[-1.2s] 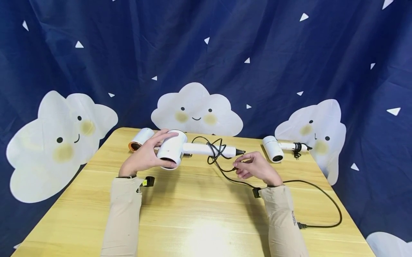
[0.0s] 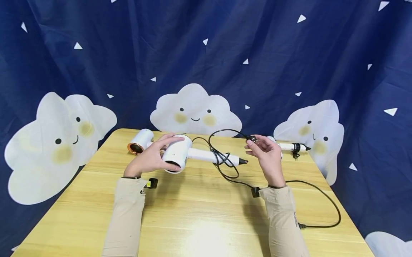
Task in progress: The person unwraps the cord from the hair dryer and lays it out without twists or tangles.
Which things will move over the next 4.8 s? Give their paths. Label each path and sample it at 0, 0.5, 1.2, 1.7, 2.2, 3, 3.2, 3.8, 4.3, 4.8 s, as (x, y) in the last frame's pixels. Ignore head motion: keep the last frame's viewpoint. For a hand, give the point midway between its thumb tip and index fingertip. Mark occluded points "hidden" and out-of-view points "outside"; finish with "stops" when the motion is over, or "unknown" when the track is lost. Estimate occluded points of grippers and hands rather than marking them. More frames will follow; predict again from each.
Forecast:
black power cord with plug: (251, 138) (254, 134) (246, 138) (239, 144) (234, 152) (247, 156) (249, 157) (254, 157) (257, 152) (258, 143)
right hand: (249, 140) (254, 135) (244, 139) (237, 141) (231, 148) (244, 149) (246, 148) (253, 145) stops

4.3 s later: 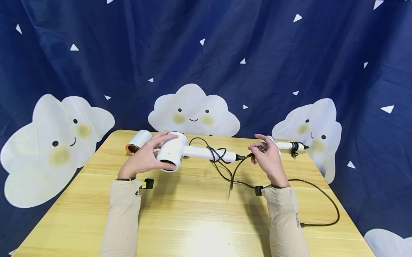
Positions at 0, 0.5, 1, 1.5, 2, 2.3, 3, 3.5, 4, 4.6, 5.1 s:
black power cord with plug: (256, 152) (257, 143) (251, 140) (259, 138) (277, 143) (295, 148) (249, 156) (240, 156) (244, 151) (252, 140) (258, 134)
right hand: (253, 141) (252, 141) (246, 139) (260, 140) (280, 146) (299, 151) (247, 154) (237, 157) (241, 152) (253, 139) (262, 134)

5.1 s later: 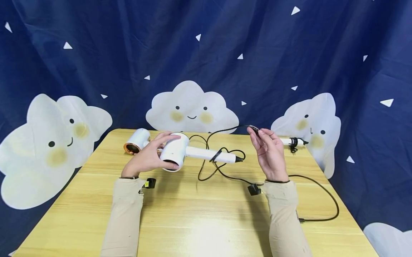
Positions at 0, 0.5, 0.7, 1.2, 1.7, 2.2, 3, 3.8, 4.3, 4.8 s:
white hair dryer: (182, 151) (182, 151) (181, 150) (179, 149) (178, 145) (175, 142) (174, 139) (168, 135) (176, 145) (179, 147)
black power cord with plug: (256, 131) (260, 130) (264, 133) (267, 168) (230, 181) (226, 179) (247, 166) (262, 153) (260, 138) (255, 131)
left hand: (177, 152) (177, 152) (177, 152) (174, 150) (172, 147) (168, 145) (165, 143) (158, 141) (168, 147) (172, 149)
right hand: (260, 131) (265, 132) (269, 135) (270, 166) (227, 183) (221, 181) (244, 163) (259, 154) (262, 137) (259, 130)

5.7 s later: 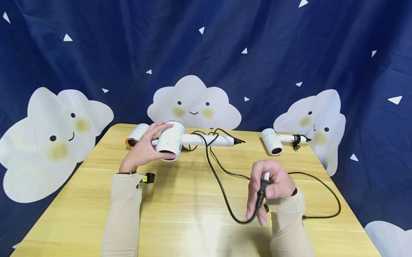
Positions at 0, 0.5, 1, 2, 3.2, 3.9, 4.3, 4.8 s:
white hair dryer: (178, 139) (177, 136) (178, 133) (182, 141) (185, 149) (182, 146) (179, 138) (175, 132)
black power cord with plug: (263, 188) (257, 218) (216, 162) (218, 162) (265, 139) (278, 131) (262, 153) (231, 161)
left hand: (171, 142) (170, 139) (169, 138) (175, 144) (176, 151) (176, 147) (172, 140) (167, 136)
right hand: (263, 195) (256, 235) (208, 163) (215, 158) (265, 135) (281, 129) (260, 148) (230, 155)

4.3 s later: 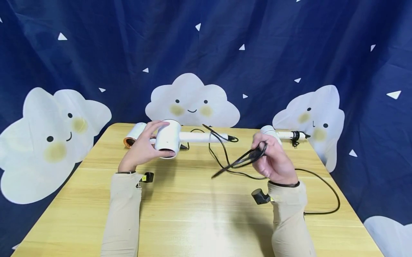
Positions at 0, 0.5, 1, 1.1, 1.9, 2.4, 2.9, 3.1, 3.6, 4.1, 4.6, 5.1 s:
white hair dryer: (176, 137) (172, 131) (173, 132) (174, 133) (181, 149) (176, 147) (171, 143) (174, 144) (172, 139) (166, 139) (162, 138) (153, 134)
black power cord with plug: (259, 151) (229, 159) (225, 156) (227, 152) (249, 133) (261, 129) (282, 125) (271, 128) (256, 146) (272, 126) (285, 126) (288, 131)
left hand: (169, 139) (164, 135) (162, 136) (162, 138) (173, 150) (170, 148) (165, 144) (169, 146) (169, 142) (163, 142) (155, 140) (144, 137)
right hand: (257, 146) (228, 153) (222, 155) (225, 151) (250, 129) (264, 125) (287, 122) (276, 125) (259, 145) (276, 123) (289, 123) (291, 128)

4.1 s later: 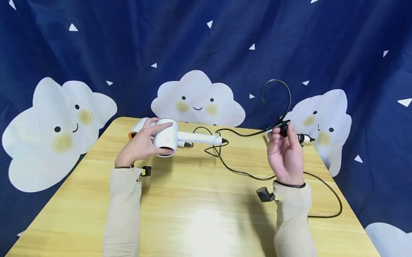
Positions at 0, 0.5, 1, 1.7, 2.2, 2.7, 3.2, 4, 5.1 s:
white hair dryer: (174, 136) (170, 134) (161, 130) (135, 134) (123, 150) (126, 158) (130, 160) stops
black power cord with plug: (283, 128) (293, 128) (296, 133) (323, 146) (340, 165) (353, 182) (375, 180) (349, 194) (324, 204)
left hand: (171, 139) (163, 137) (152, 132) (124, 137) (113, 150) (116, 158) stops
right hand: (288, 124) (297, 125) (298, 130) (325, 144) (336, 162) (344, 179) (381, 174) (344, 182) (325, 200)

